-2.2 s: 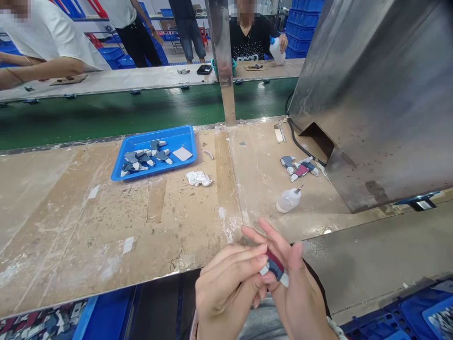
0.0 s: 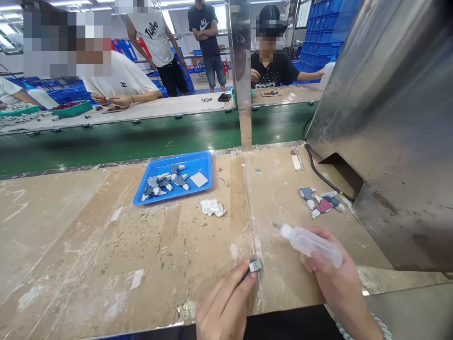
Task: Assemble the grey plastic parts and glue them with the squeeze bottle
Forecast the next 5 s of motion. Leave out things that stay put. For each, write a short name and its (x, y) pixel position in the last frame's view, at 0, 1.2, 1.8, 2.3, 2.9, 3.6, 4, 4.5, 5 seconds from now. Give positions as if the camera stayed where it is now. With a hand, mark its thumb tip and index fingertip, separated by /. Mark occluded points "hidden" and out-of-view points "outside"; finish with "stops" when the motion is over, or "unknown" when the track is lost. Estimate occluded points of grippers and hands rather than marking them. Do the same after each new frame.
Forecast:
grey and maroon plastic part with white ends: (253, 267) (256, 268) (255, 269) (262, 284) (266, 279) (265, 275) (264, 274) (262, 275) (256, 277)
translucent glue squeeze bottle: (313, 246) (305, 273) (305, 274) (330, 265) (331, 268) (325, 277) (324, 278) (333, 260) (309, 245)
left hand: (241, 286)/(256, 278) (247, 287)/(259, 285) (248, 286)/(258, 286) (256, 301)/(265, 299) (262, 288)/(265, 294) (256, 280)/(261, 296) (257, 279)/(260, 295) (254, 287)/(260, 291) (246, 295)/(253, 274)
right hand: (309, 246)/(309, 234) (295, 267)/(298, 263) (299, 266)/(299, 264) (330, 249)/(320, 253) (322, 253)/(316, 257) (298, 268)/(304, 269) (300, 268)/(305, 269) (321, 258)/(330, 249) (294, 249)/(309, 223)

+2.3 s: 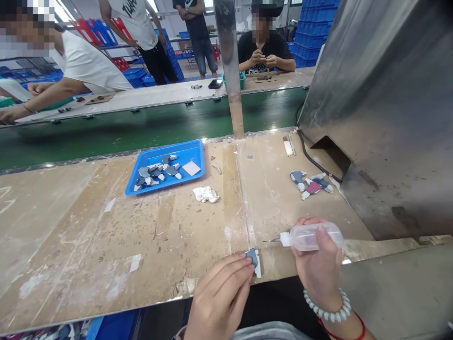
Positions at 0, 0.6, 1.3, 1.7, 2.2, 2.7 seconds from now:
translucent glue squeeze bottle: (314, 237) (311, 240) (303, 248) (302, 249) (311, 231) (294, 220)
left hand: (248, 275)/(256, 272) (253, 264)/(256, 268) (248, 257)/(252, 270) (248, 256)/(251, 269) (246, 263)/(251, 267) (238, 270)/(244, 252)
right hand: (315, 224)/(307, 230) (308, 229)/(303, 233) (285, 243)/(291, 244) (286, 243)/(292, 244) (307, 233)/(316, 226) (283, 228)/(298, 205)

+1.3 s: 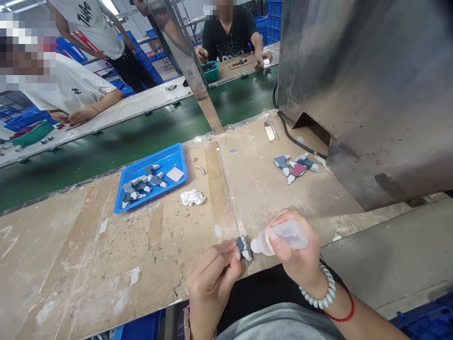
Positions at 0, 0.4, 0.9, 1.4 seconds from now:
grey and maroon plastic part with white ends: (243, 247) (243, 247) (241, 248) (234, 251)
translucent glue squeeze bottle: (282, 238) (281, 239) (290, 219) (277, 208)
left hand: (236, 254)/(241, 266) (236, 253)/(240, 265) (235, 260)/(241, 262) (226, 269)/(231, 250)
right hand: (266, 235)/(274, 234) (267, 235)/(274, 234) (285, 221)/(298, 211) (268, 219)/(282, 192)

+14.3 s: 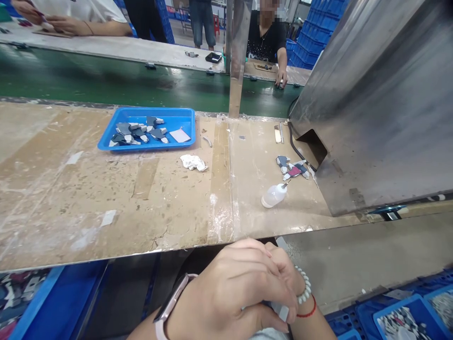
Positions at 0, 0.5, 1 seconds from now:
grey and maroon plastic part with white ends: (279, 310) (281, 324) (278, 309)
left hand: (297, 324)/(292, 311) (305, 339)/(297, 322) outside/(297, 311)
right hand: (267, 304)/(266, 287) (256, 331)/(263, 300) (267, 318)/(267, 297)

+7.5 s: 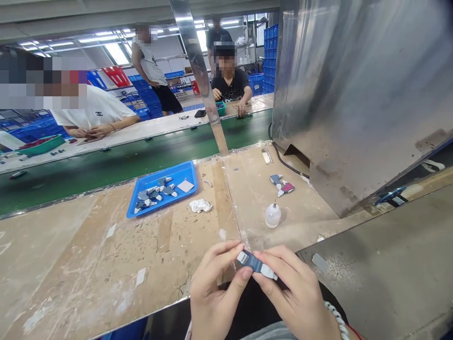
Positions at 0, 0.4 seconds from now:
grey plastic part with white ends: (256, 264) (246, 258)
left hand: (246, 268)/(244, 252) (237, 257)/(240, 247)
right hand: (261, 274)/(253, 259) (248, 269)/(243, 251)

